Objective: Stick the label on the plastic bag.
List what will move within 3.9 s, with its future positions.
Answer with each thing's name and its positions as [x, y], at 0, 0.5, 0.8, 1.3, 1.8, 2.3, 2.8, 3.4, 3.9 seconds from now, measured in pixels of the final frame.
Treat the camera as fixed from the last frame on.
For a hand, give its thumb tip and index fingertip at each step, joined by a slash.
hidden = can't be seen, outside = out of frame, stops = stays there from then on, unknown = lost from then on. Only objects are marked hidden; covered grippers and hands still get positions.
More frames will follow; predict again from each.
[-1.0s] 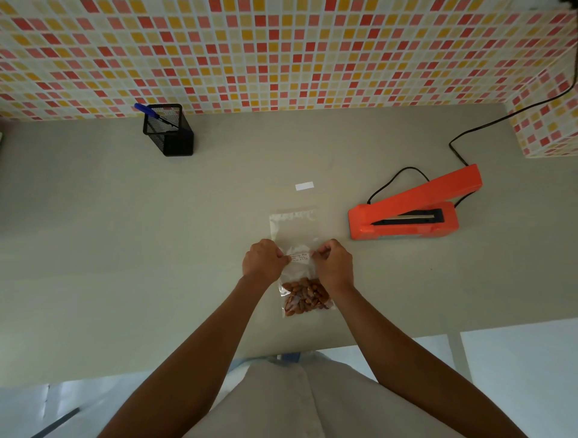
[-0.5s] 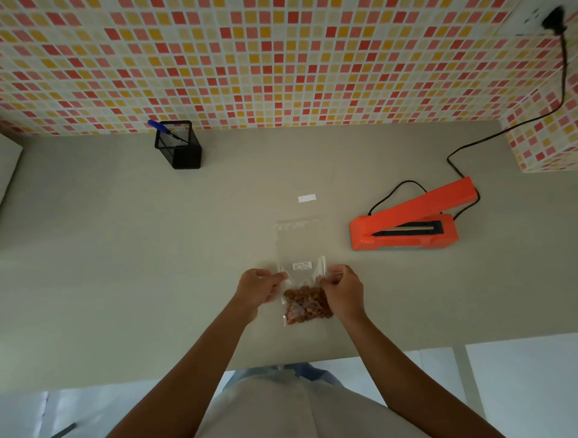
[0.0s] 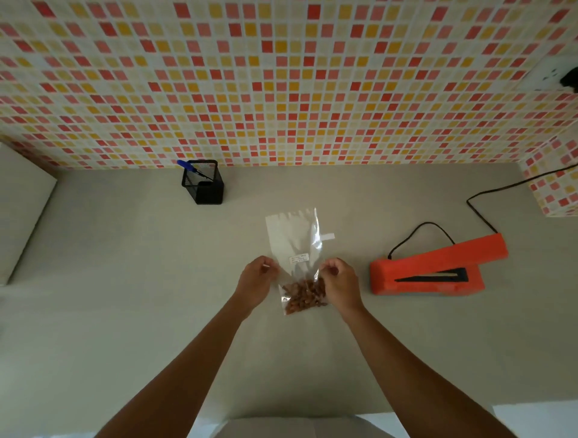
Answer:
clear labeled plastic bag of nuts: [298, 264] [286, 212] [284, 207] stops
orange heat sealer: [431, 274] [431, 274] [431, 274] [431, 274] [431, 274] [431, 273] [428, 268] [413, 200] [406, 192]
left hand: [273, 272]/[278, 271] [263, 205]/[265, 206] [263, 202]/[264, 205] [268, 208]/[259, 199] [356, 274]/[352, 252] [387, 300]/[378, 265] [392, 295]/[382, 257] [375, 222]/[368, 194] [375, 209]/[364, 182]
right hand: [323, 271]/[320, 271] [308, 215]/[301, 213] [308, 211]/[304, 212] [317, 215]/[313, 212] [458, 227]/[456, 223] [484, 287]/[479, 265] [468, 295]/[465, 262] [442, 224]/[449, 192] [432, 216]/[437, 189]

